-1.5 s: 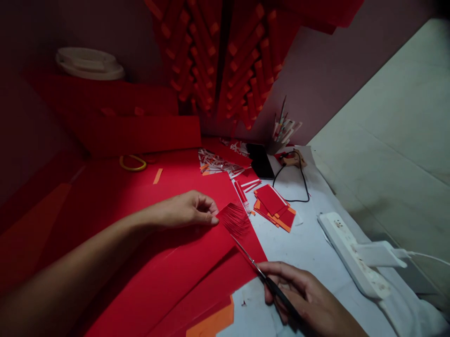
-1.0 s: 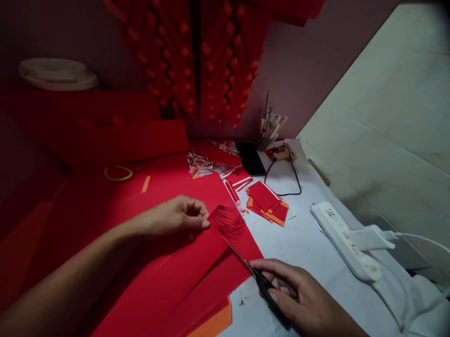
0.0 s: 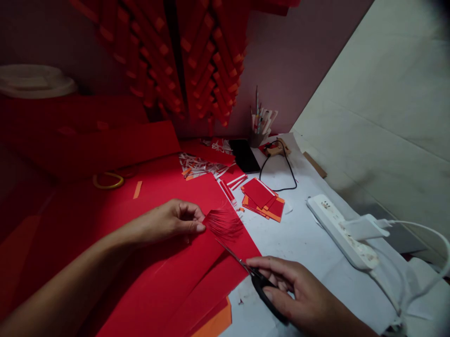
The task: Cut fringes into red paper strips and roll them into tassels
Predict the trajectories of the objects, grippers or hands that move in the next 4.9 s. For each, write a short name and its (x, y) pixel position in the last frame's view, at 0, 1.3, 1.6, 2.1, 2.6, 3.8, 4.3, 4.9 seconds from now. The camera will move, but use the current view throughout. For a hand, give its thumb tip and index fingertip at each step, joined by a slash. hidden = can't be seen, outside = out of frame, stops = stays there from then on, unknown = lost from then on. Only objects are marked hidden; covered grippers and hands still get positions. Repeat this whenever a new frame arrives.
fringed red paper strip: (181, 272) (179, 274) (180, 273) (179, 273) (179, 274) (181, 279) stops
left hand: (210, 228)/(200, 231) (210, 229)/(200, 231) (210, 229)/(199, 231) (210, 229)/(199, 231) (209, 229)/(200, 231) (213, 235)/(202, 239) (214, 234)/(204, 236) (214, 241)/(202, 243)

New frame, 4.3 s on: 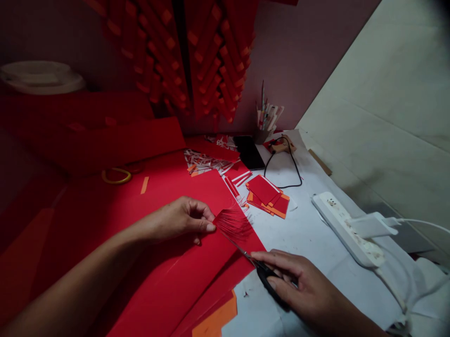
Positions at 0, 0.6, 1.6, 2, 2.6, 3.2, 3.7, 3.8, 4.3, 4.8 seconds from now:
left hand: (220, 228)/(210, 230) (220, 235)/(208, 237) (219, 239)/(210, 241) (221, 242)/(212, 243) (221, 242)/(210, 243) (219, 239)/(208, 241) (215, 231)/(205, 228) stops

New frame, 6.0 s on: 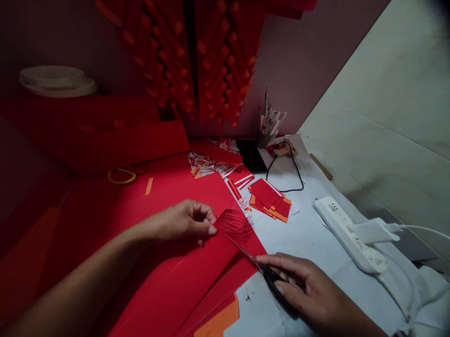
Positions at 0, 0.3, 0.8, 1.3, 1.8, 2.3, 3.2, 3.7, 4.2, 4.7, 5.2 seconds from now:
fringed red paper strip: (190, 271) (190, 271) (191, 274) (191, 274) (191, 280) (191, 280) (191, 283) (191, 283) (186, 274) stops
left hand: (221, 232)/(209, 233) (221, 233)/(208, 235) (222, 239)/(211, 240) (222, 238)/(211, 240) (223, 245)/(214, 241) (223, 244)/(214, 240) (223, 249)/(213, 242) (224, 249)/(214, 244) (218, 232)/(206, 229) (217, 225)/(205, 224) (218, 228)/(206, 227)
right hand: (272, 287)/(252, 265) (273, 288)/(252, 264) (271, 293)/(250, 265) (270, 291)/(249, 264) (269, 296)/(248, 268) (267, 292)/(247, 266) (266, 294)/(245, 267) (265, 292)/(245, 267) (271, 286)/(256, 268) (269, 288)/(252, 266) (267, 290)/(249, 265)

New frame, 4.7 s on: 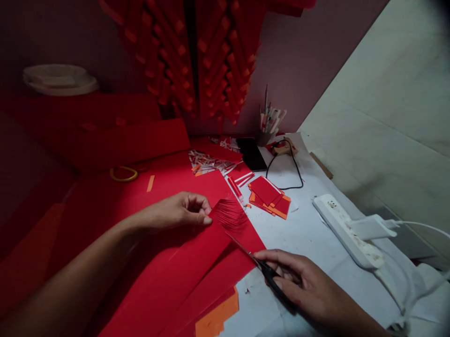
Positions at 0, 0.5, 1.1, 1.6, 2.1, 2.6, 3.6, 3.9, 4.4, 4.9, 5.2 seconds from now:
fringed red paper strip: (185, 264) (187, 265) (187, 266) (186, 267) (189, 269) (189, 268) (191, 274) (192, 277) stops
left hand: (217, 221)/(205, 220) (219, 223)/(207, 223) (219, 224)/(206, 223) (217, 225)/(205, 223) (220, 230)/(207, 229) (220, 230)/(207, 229) (224, 239)/(214, 234) (226, 242)/(216, 235) stops

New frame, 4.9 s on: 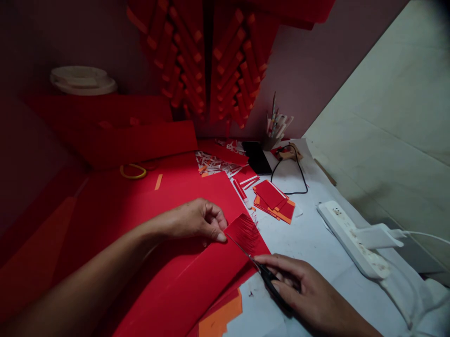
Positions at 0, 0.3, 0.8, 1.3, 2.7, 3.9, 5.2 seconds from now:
fringed red paper strip: (198, 275) (198, 276) (198, 278) (193, 271) (194, 264) (194, 271) (196, 273)
left hand: (231, 242)/(223, 235) (232, 244)/(224, 236) (229, 245)/(225, 239) (227, 233)/(214, 234) (225, 225)/(212, 227) (226, 231)/(213, 233) (228, 238)/(219, 234)

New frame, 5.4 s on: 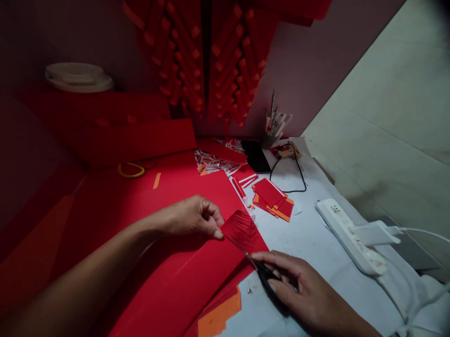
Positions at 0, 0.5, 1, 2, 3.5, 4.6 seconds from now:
black-handled scissors: (262, 270) (262, 270) (262, 270) (247, 301) (263, 315) (263, 315)
fringed red paper strip: (195, 272) (196, 273) (195, 274) (205, 219) (229, 222) (235, 200)
left hand: (228, 238)/(220, 234) (228, 240)/(223, 231) (227, 241)/(223, 234) (217, 202)/(197, 204) (235, 230)/(250, 225) (246, 233)/(246, 219)
right hand: (267, 286)/(248, 259) (265, 282)/(247, 259) (263, 280)/(248, 259) (263, 307)/(243, 298) (258, 242)/(255, 241) (242, 228)/(236, 225)

